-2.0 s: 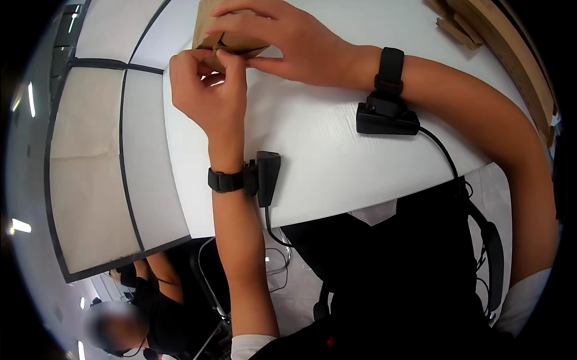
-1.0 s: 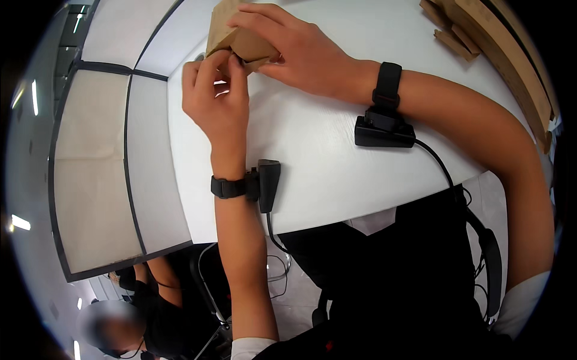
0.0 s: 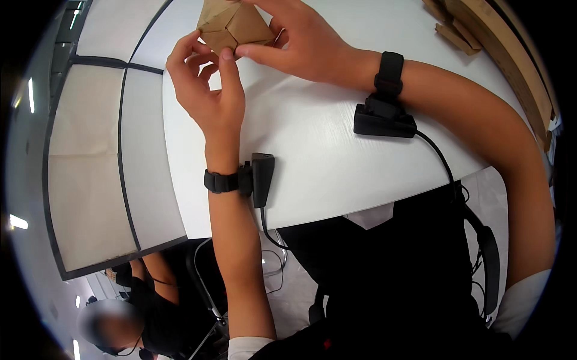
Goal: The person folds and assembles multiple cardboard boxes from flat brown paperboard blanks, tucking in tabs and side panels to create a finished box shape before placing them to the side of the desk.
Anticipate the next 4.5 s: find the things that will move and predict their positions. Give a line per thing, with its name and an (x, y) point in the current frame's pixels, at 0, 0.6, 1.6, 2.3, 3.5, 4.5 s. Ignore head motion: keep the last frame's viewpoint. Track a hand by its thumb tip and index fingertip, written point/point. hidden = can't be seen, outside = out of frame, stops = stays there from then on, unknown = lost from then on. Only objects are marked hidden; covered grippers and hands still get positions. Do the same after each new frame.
brown and green cardboard box: (233, 22) (236, 22) (179, 47) (114, 282) hidden hidden
brown and green cardboard box: hidden hidden outside outside outside (218, 25)
left hand: (229, 49)/(200, 31) (228, 46)/(201, 33) (195, 73)/(141, 71) (128, 299)/(130, 309) (251, 39)/(223, 14) (193, 38)/(209, 32)
right hand: (250, 45)/outside (250, 45)/outside (264, 63)/(230, 30) (283, 53)/(253, 39) (278, 35)/(268, 6) (245, 35)/(238, 9)

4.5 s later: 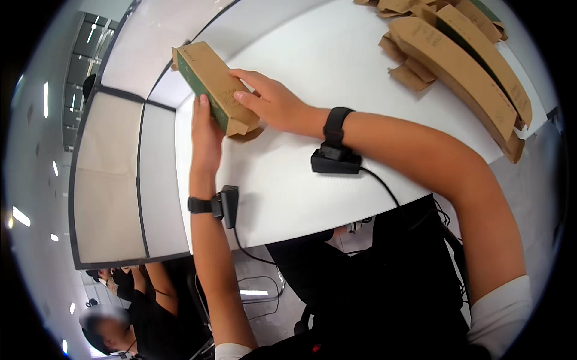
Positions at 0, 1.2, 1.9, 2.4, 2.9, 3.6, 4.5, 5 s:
brown and green cardboard box: (215, 88) (223, 95) (221, 102) (210, 106) (210, 102) (208, 105) (214, 101) (216, 100)
left hand: (198, 95)/(211, 87) (214, 116)/(218, 108) (222, 116)/(211, 93) (224, 112)/(197, 98) (224, 113)/(198, 112) (214, 118)/(186, 125) (219, 116)/(206, 111) (222, 114)/(203, 111)
right hand: (235, 96)/(231, 71) (245, 83)/(241, 79) (247, 83)/(235, 82) (241, 114)/(221, 76) (234, 119)/(208, 79) (233, 120)/(208, 95) (241, 113)/(206, 106) (241, 114)/(207, 109)

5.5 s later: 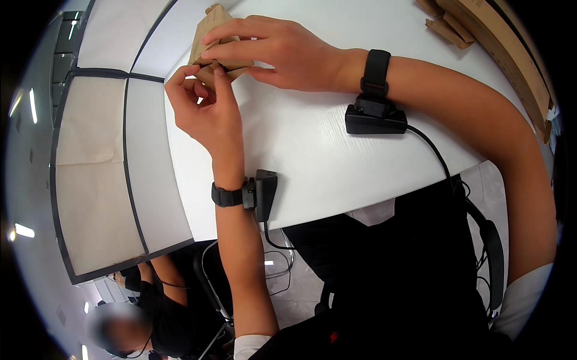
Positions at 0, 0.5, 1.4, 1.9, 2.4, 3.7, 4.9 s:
brown and green cardboard box: (216, 45) (215, 46) (219, 44) (233, 37) (236, 37) (236, 40) (234, 42)
left hand: (221, 67)/(199, 68) (212, 70)/(190, 76) (202, 78)/(204, 54) (240, 64)/(210, 56) (239, 68)/(217, 55) (236, 64)/(214, 46) (228, 61)/(211, 46)
right hand: (246, 65)/(204, 62) (244, 68)/(203, 66) (242, 54)/(210, 48) (260, 55)/(238, 28) (263, 62)/(235, 36) (254, 57)/(219, 31) (250, 55)/(220, 31)

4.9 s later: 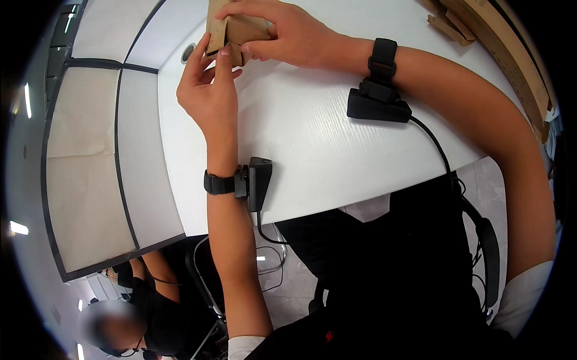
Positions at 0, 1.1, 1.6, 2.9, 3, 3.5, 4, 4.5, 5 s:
left hand: (226, 48)/(209, 33) (236, 46)/(216, 42) (227, 52)/(203, 40) (225, 52)/(220, 45) (236, 49)/(226, 51) (243, 50)/(233, 50) (233, 48)/(217, 44) (209, 50)/(213, 44) (220, 53)/(201, 46)
right hand: (249, 44)/(220, 17) (246, 47)/(230, 14) (244, 47)/(212, 22) (245, 31)/outside (245, 32)/(224, 1) (237, 42)/outside (242, 44)/(227, 15) (244, 55)/(223, 19) (240, 62)/(221, 21)

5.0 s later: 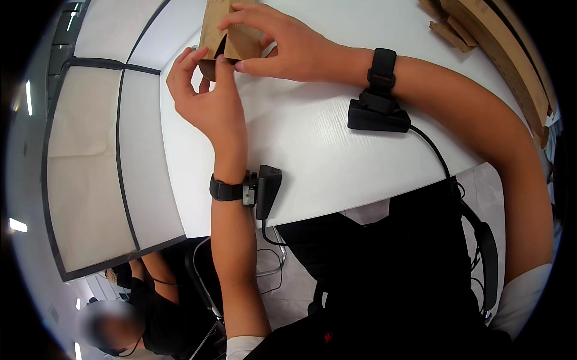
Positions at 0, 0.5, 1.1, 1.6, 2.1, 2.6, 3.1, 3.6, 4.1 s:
left hand: (222, 57)/(204, 49) (214, 55)/(210, 44) (233, 56)/(212, 38) (241, 64)/(219, 37) (233, 61)/(225, 37) (232, 55)/(214, 41) (224, 53)/(212, 40) (228, 52)/(204, 42) (220, 50)/(188, 44)
right hand: (243, 67)/(224, 24) (241, 67)/(234, 27) (243, 52)/(233, 27) (247, 45)/(236, 14) (242, 38)/(235, 5) (241, 51)/(230, 5) (247, 50)/(234, 4) (245, 52)/(232, 8) (242, 52)/(231, 9)

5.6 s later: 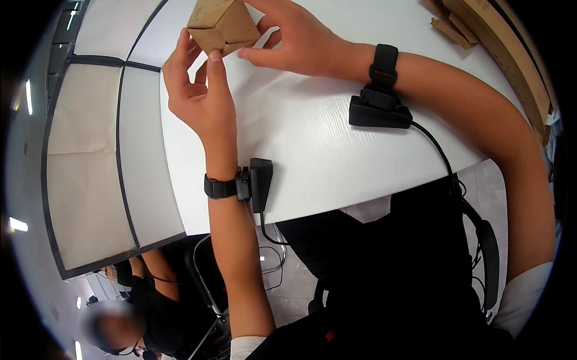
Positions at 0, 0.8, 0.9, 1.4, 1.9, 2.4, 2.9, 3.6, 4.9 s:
brown and green cardboard box: (222, 24) (227, 23) (228, 23) (228, 29) (103, 190) (105, 284) hidden hidden hidden
left hand: (218, 51)/(188, 29) (221, 51)/(196, 31) (220, 51)/(197, 31) (225, 45)/(199, 46) (124, 266)/(97, 262) (117, 298)/(118, 309) (100, 258)/(94, 268) (151, 257)/(132, 260) (166, 273)/(170, 272)
right hand: (247, 47)/outside (246, 50)/outside (246, 51)/outside (253, 59)/(209, 29) (263, 52)/(233, 29) (268, 46)/(243, 23) (270, 47)/(244, 27) (270, 51)/(249, 43) (270, 53)/(260, 54)

